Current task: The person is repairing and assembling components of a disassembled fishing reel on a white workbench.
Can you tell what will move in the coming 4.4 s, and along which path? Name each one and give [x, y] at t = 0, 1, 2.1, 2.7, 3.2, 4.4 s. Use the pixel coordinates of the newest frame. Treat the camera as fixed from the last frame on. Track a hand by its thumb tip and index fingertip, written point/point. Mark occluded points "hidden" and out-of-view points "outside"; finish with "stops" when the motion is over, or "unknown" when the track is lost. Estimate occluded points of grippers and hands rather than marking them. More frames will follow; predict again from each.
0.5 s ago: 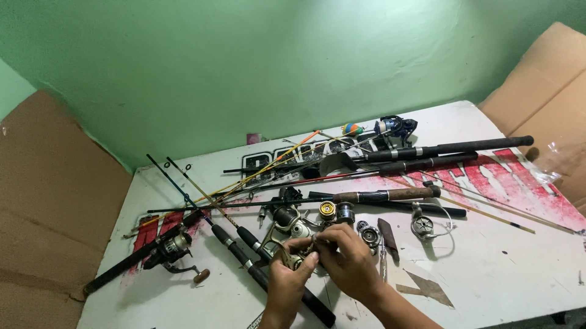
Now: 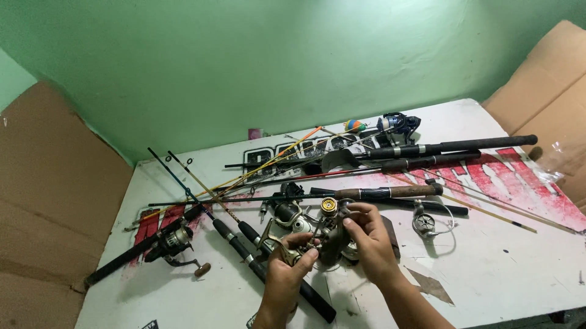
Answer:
metallic fishing reel body: [291, 253] [299, 238] [302, 238] [307, 236] [305, 234] [302, 236]
small dark cleaning rag: [335, 242] [327, 266] [328, 259] [326, 257] [324, 254] [322, 254]
left hand: [314, 254]/[311, 238] [311, 248]/[298, 217] [307, 246]/[301, 217] [304, 247]/[312, 227] [302, 245]/[310, 229] [310, 249]/[312, 231]
right hand: [347, 223]/[345, 208] [320, 254]/[315, 242] [325, 249]/[323, 239] [323, 251]/[320, 243] [319, 255]/[318, 241] [323, 245]/[322, 239]

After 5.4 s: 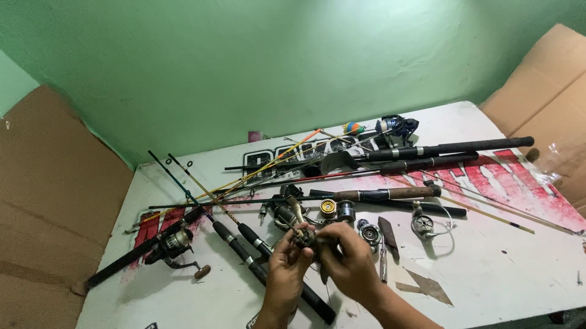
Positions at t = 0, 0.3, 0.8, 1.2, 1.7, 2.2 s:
metallic fishing reel body: [303, 234] [296, 230] [297, 230] [293, 227] [297, 231] [296, 231]
left hand: [313, 250]/[309, 225] [303, 243]/[301, 223] [306, 244]/[302, 223] [302, 239]/[297, 221] [312, 247]/[304, 221] [305, 246]/[301, 223]
right hand: [320, 243]/[319, 238] [316, 255]/[314, 245] [317, 250]/[310, 238] [315, 259]/[303, 239] [318, 250]/[319, 245] [314, 259]/[311, 249]

